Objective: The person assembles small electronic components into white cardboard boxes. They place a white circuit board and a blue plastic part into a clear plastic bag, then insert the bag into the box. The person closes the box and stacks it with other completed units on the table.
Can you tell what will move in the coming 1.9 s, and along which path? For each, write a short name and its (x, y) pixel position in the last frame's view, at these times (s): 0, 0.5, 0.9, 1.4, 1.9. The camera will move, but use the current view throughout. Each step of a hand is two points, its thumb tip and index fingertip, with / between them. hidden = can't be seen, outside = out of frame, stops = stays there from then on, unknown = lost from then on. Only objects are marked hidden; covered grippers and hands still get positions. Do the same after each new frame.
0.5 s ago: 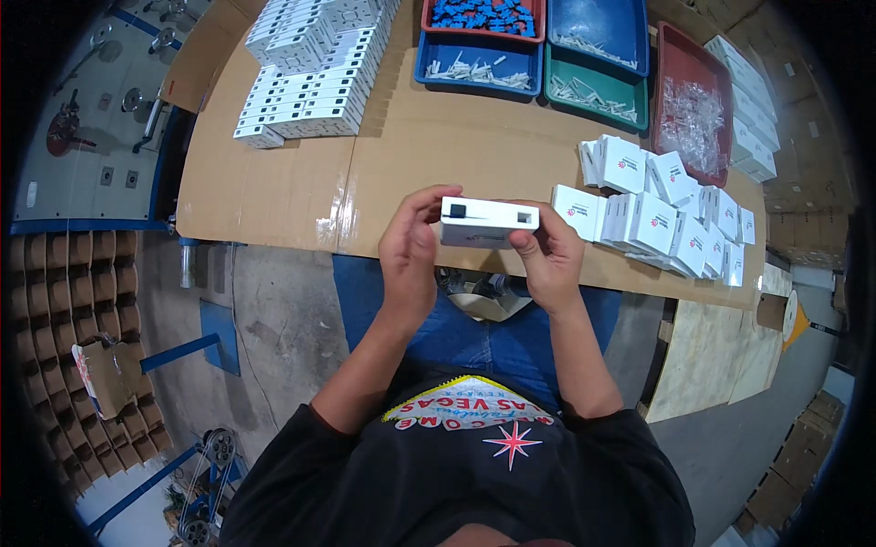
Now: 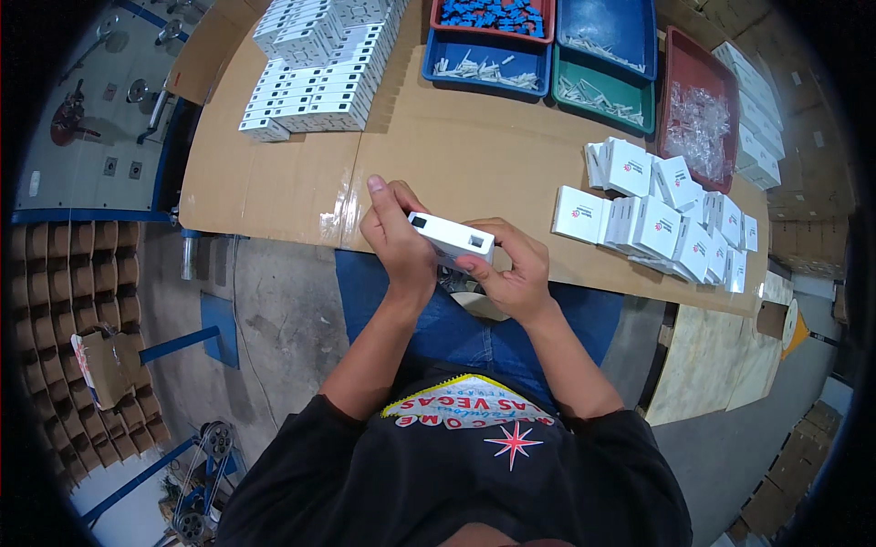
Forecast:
white box-shaped unit: (452, 241) (446, 236) (477, 222) (468, 208) (476, 190)
left hand: (371, 179)/(414, 218) (370, 177)/(413, 217) (470, 206)/(485, 184) (413, 205)/(456, 172) (399, 194)/(399, 171)
right hand: (454, 260)/(466, 232) (451, 261)/(461, 238) (481, 227)/(494, 194) (455, 238)/(482, 185) (492, 194)/(494, 179)

